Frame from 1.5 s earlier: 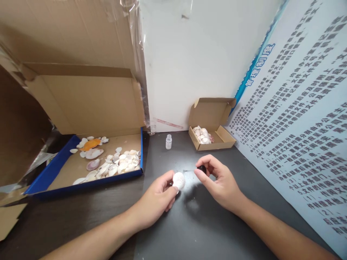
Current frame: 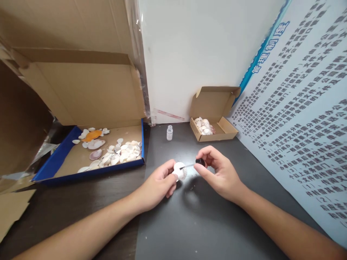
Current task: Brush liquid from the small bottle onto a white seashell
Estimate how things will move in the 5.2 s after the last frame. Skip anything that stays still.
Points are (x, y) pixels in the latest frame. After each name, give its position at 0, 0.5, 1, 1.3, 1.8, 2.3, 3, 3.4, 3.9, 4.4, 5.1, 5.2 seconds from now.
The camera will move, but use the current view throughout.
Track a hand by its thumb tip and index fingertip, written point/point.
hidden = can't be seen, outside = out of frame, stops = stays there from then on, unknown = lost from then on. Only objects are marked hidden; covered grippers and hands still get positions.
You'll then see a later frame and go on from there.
white seashell: (181, 170) (176, 164) (176, 163) (176, 164) (175, 164) (174, 162) (170, 159) stops
black bottle cap with brush: (199, 162) (202, 161) (202, 158) (205, 157) (197, 165) (198, 156) (194, 159) (191, 164) (193, 158) (194, 160) (196, 164) (193, 172)
left hand: (181, 175)/(178, 177) (179, 172)/(176, 172) (179, 172)/(178, 170) (179, 173)/(178, 171) (178, 173)/(177, 172) (176, 170)/(175, 170) (175, 167)/(173, 165) stops
right hand: (196, 164)/(200, 161) (198, 165)/(203, 160) (198, 161)/(204, 158) (202, 160)/(208, 158) (195, 167)/(201, 163) (196, 162)/(199, 158) (196, 161)/(193, 162) (191, 167)/(190, 165) (197, 162)/(193, 160) (198, 165)/(194, 163) (197, 170)/(198, 168) (196, 173)/(196, 172)

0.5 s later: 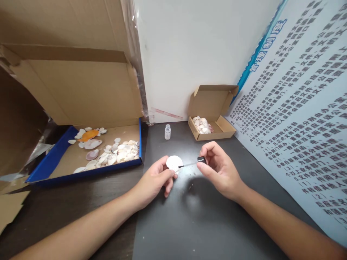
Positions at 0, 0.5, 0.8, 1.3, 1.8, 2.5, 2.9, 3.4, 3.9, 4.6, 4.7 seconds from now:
white seashell: (174, 163) (174, 163) (173, 163) (173, 164) (171, 161) (168, 158) stops
black bottle cap with brush: (200, 160) (200, 157) (203, 156) (195, 164) (196, 155) (192, 158) (189, 163) (191, 157) (192, 160) (194, 163) (191, 172)
left hand: (177, 171)/(174, 171) (177, 171)/(176, 169) (177, 172)/(176, 171) (176, 173)/(175, 171) (174, 169)/(173, 169) (173, 166)/(171, 165) stops
right hand: (196, 164)/(201, 159) (196, 160)/(202, 157) (199, 159)/(206, 157) (193, 166)/(199, 162) (194, 161)/(197, 157) (194, 160)/(191, 161) (189, 166)/(188, 164) (195, 161)/(191, 159) (196, 164)/(192, 162) (195, 169)/(196, 167) (194, 172)/(194, 171)

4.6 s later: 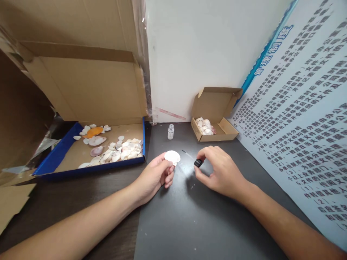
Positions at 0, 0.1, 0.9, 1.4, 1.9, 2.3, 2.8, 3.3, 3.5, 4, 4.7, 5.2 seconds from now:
white seashell: (172, 157) (173, 157) (172, 156) (173, 157) (172, 157) (173, 157) (174, 158) (175, 159) (176, 160) (175, 159) (176, 160) (177, 163)
black bottle cap with brush: (197, 163) (194, 171) (196, 164) (192, 168) (195, 161) (192, 165) (196, 156) (192, 164) (197, 159) (196, 160) (197, 160) (196, 165)
right hand: (198, 168)/(199, 167) (197, 172)/(198, 171) (197, 167)/(199, 167) (195, 167)/(194, 166) (196, 166)/(193, 165) (194, 166)/(192, 164) (197, 162)/(193, 159) (196, 165)/(192, 161) stops

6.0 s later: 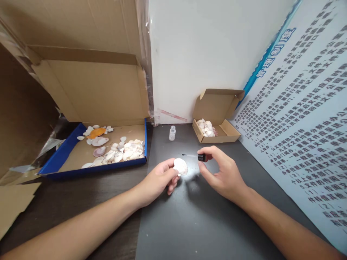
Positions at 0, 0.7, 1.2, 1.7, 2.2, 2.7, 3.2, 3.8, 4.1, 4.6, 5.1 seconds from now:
white seashell: (181, 166) (182, 168) (177, 162) (175, 159) (173, 157) (173, 158) stops
black bottle cap with brush: (201, 157) (201, 160) (201, 158) (194, 172) (196, 167) (197, 166) (196, 171) (195, 168) (195, 167) (200, 160) (197, 170)
left hand: (182, 173)/(181, 174) (183, 173)/(183, 174) (181, 170)/(180, 168) (176, 166)/(177, 163) (174, 164)/(174, 163) (175, 167)/(175, 164) (176, 168)/(176, 164) (179, 169)/(178, 165) (179, 169)/(178, 167) stops
right hand: (201, 164)/(198, 159) (201, 166)/(197, 159) (202, 165)/(198, 160) (197, 172)/(195, 169) (197, 173)/(194, 169) (198, 171)/(197, 167) (198, 172)/(196, 169) (198, 169)/(194, 165) (198, 170)/(195, 164) (199, 167)/(199, 162) (199, 171)/(196, 167)

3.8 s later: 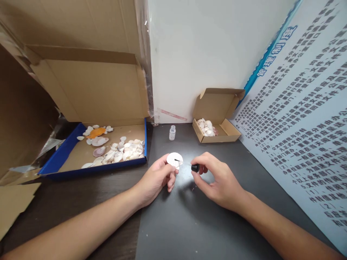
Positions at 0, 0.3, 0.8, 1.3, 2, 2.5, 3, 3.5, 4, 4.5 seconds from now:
black bottle cap with brush: (195, 168) (195, 167) (200, 160) (197, 170) (197, 168) (202, 168) (200, 167) (199, 172) (200, 162) (197, 166)

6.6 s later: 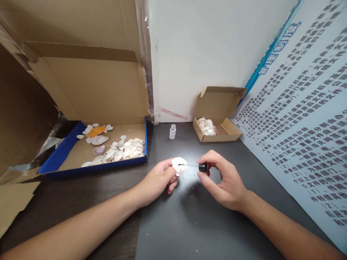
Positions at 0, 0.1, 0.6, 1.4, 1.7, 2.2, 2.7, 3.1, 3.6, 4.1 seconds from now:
white seashell: (179, 165) (179, 165) (180, 165) (180, 165) (180, 165) (182, 165) (176, 160) (171, 156) stops
black bottle cap with brush: (202, 168) (200, 167) (204, 160) (203, 162) (205, 161) (203, 163) (190, 147) (190, 156) (190, 155) (188, 158)
left hand: (179, 172)/(180, 174) (178, 172)/(180, 173) (178, 173)/(180, 174) (181, 172)/(181, 175) (181, 173)/(181, 174) (183, 172)/(184, 174) (178, 165)/(177, 167) (173, 161)/(174, 161) stops
right hand: (200, 172)/(198, 165) (199, 171)/(197, 165) (202, 167)/(200, 160) (200, 168)/(199, 162) (201, 167)/(200, 161) (202, 169)/(199, 160) (190, 152)/(189, 147) (188, 159)/(186, 153) (187, 161)/(186, 155) (187, 162)/(186, 155)

